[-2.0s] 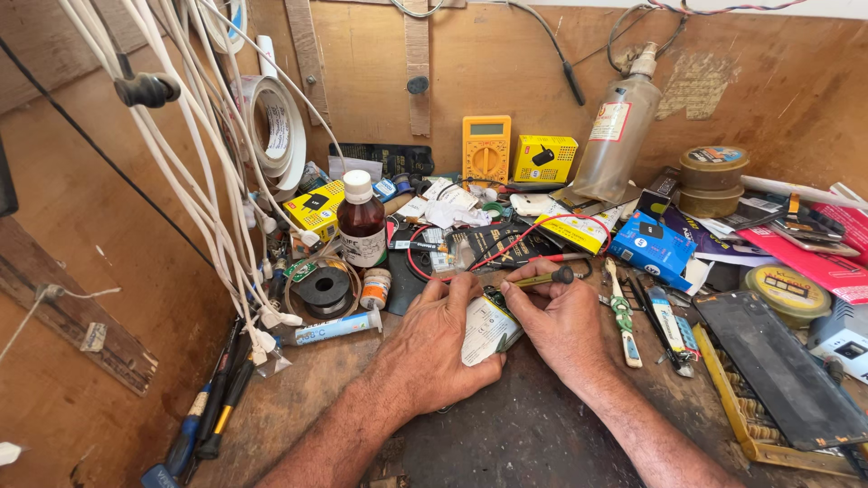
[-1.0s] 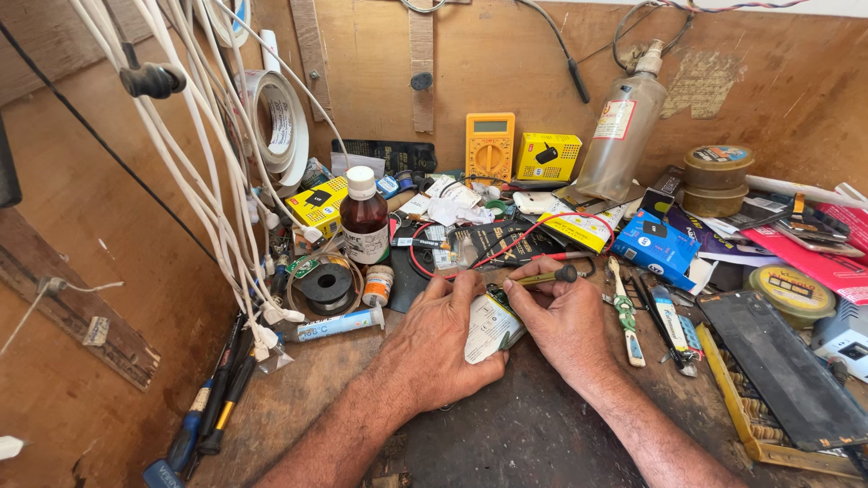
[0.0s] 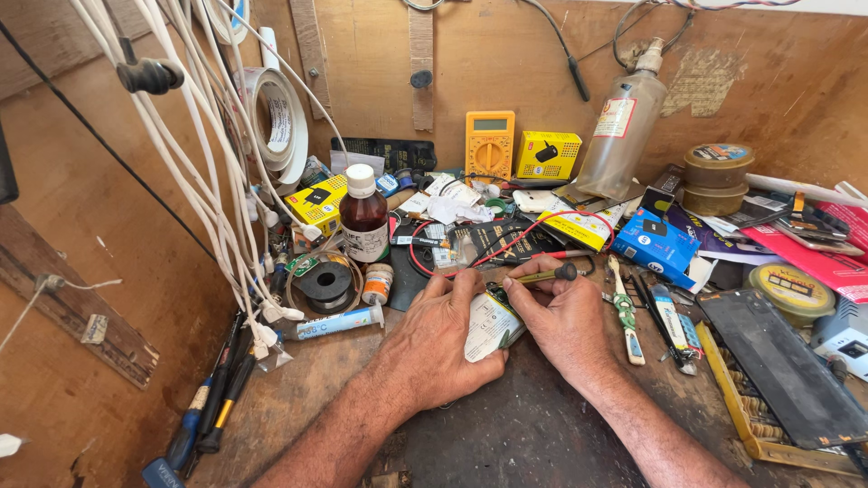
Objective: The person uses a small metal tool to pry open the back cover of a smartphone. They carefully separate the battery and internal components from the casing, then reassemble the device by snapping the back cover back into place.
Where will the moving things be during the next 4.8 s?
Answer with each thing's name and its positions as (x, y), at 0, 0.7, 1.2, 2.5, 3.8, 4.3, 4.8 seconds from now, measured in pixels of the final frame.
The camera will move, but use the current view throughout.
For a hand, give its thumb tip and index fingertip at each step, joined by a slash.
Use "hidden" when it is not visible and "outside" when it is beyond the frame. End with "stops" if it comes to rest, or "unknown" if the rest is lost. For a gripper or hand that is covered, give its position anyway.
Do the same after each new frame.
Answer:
gold precision screwdriver with black cap: (537, 277) (571, 255) (528, 259) (501, 284) stops
metal tweezers: hidden hidden hidden (618, 265) (529, 298) stops
right hand: (508, 286)/(513, 283) (541, 264)/(552, 247) (531, 281)/(545, 275) (586, 257)/(597, 252) (522, 303)/(518, 290) stops

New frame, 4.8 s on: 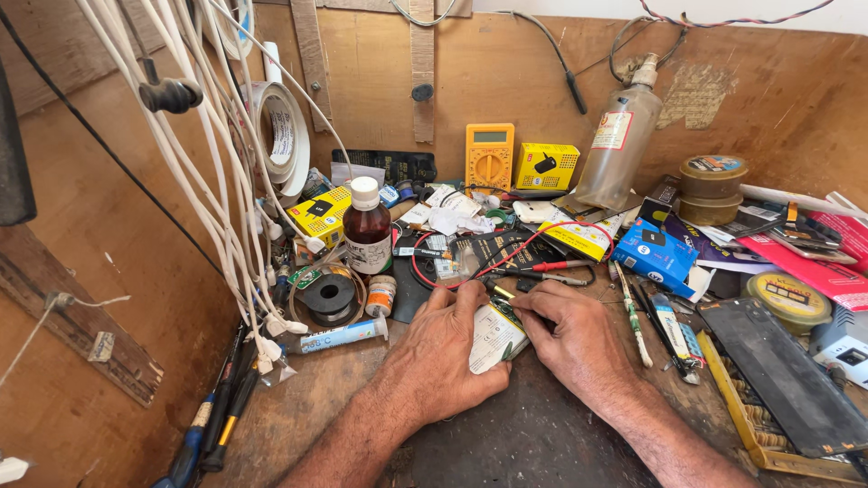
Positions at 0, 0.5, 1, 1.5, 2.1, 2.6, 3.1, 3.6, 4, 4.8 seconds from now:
metal tweezers: (530, 312) (530, 310) (531, 312) (531, 311) (531, 314) (533, 315) (533, 314) (537, 316) (545, 303) (554, 297)
left hand: (499, 371)/(476, 293) (499, 371)/(475, 292) (499, 371)/(477, 294) (499, 372)/(477, 295) (501, 370)/(473, 280) (501, 370)/(477, 284) (500, 370)/(476, 285) (501, 371)/(477, 290) (501, 372)/(477, 289) (509, 372)/(498, 287)
right hand: (524, 317)/(519, 305) (524, 317)/(517, 301) (522, 317)/(516, 300) (523, 318)/(516, 301) (523, 318)/(518, 304) (523, 318)/(519, 304) (523, 317)/(518, 303) (529, 320)/(522, 304) (534, 306)/(533, 292) (547, 302)/(548, 288)

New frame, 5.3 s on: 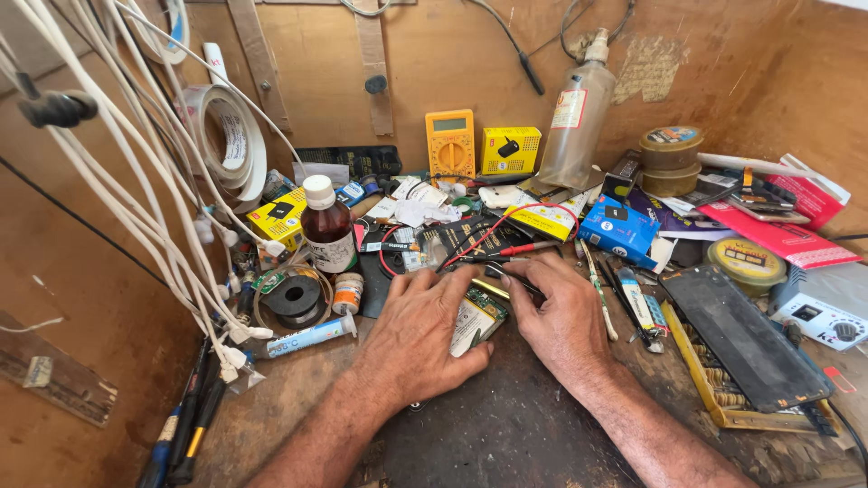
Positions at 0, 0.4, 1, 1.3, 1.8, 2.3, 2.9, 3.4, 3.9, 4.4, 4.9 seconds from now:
opened smartphone with white battery: (469, 328) (459, 325) (455, 344) stops
metal tweezers: (517, 279) (540, 264) (539, 290) (523, 292) (495, 297) stops
small black plastic phone cover piece: (497, 269) (497, 269) (497, 269) (497, 269) (497, 269) (497, 269) (521, 294) (498, 299) (481, 309) (480, 310) (474, 307)
left hand: (485, 352)/(471, 268) (472, 348)/(438, 262) (466, 377)/(436, 273) (470, 377)/(446, 290) (473, 368)/(447, 290) (474, 370)/(447, 292) stops
right hand: (509, 285)/(510, 270) (528, 266)/(529, 250) (507, 305)/(510, 289) (513, 298)/(513, 290) (516, 276)/(525, 267) (520, 281)/(536, 273) (536, 301)/(539, 303) (515, 301)/(523, 305) (495, 312)/(502, 313) (495, 312)/(504, 308) (494, 318)/(491, 302)

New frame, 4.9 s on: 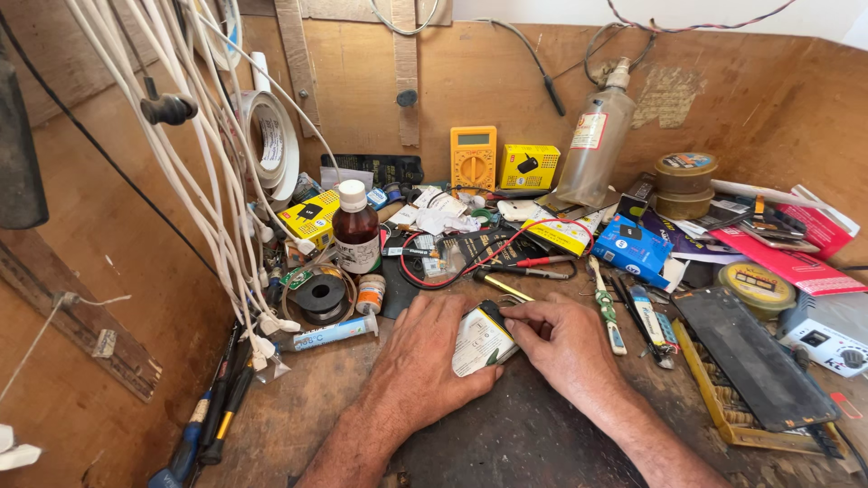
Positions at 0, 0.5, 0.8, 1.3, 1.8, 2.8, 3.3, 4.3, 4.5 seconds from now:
opened smartphone with white battery: (476, 344) (480, 345) (475, 338) (484, 345) (472, 360) (466, 365) stops
left hand: (493, 377)/(469, 305) (489, 372)/(458, 290) (491, 361)/(451, 277) (500, 368)/(464, 286) (493, 319)/(488, 301) (490, 302)/(487, 303) (496, 306)/(490, 307) (489, 310)/(489, 303) (491, 310)/(484, 302)
right hand: (512, 328)/(511, 313) (532, 309)/(532, 306) (537, 301)/(533, 314) (516, 317)/(516, 307) (526, 321)/(528, 299) (515, 314)/(519, 299) (513, 310)/(517, 288) (541, 306)/(530, 298) (558, 296)/(549, 295)

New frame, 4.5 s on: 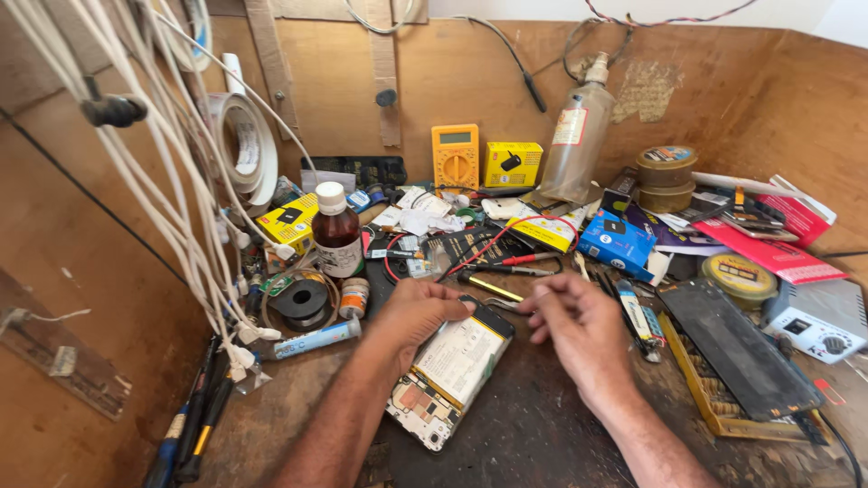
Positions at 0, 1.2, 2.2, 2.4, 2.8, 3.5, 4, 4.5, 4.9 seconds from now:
gold precision screwdriver with black cap: (496, 289) (482, 286) (533, 265) (527, 255) (531, 257) (525, 242) (496, 260) (494, 264) (486, 265)
metal tweezers: (507, 306) (496, 307) (510, 278) (496, 267) (503, 273) (499, 274) hidden hidden hidden
right hand: (539, 294)/(530, 293) (498, 296)/(503, 289) (519, 297)/(532, 291) (510, 283)/(522, 278) (520, 285)/(530, 275) (503, 257)/(504, 247) (489, 269)/(518, 210) (488, 277)/(512, 219) (479, 267)/(502, 228)

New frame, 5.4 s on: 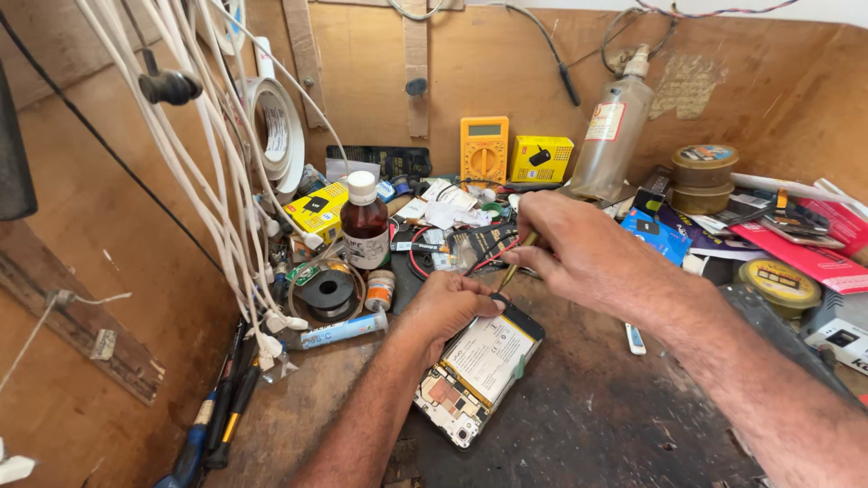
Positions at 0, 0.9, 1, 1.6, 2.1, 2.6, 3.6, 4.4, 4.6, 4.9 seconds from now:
right hand: (509, 263)/(534, 242) (519, 271)/(535, 255) (516, 269)/(524, 242) (508, 254)/(512, 215) (506, 263)/(518, 241) (500, 258)/(524, 230) (498, 253)/(524, 227) (500, 264)/(510, 227) (501, 258)/(512, 227) (496, 257)/(527, 236)

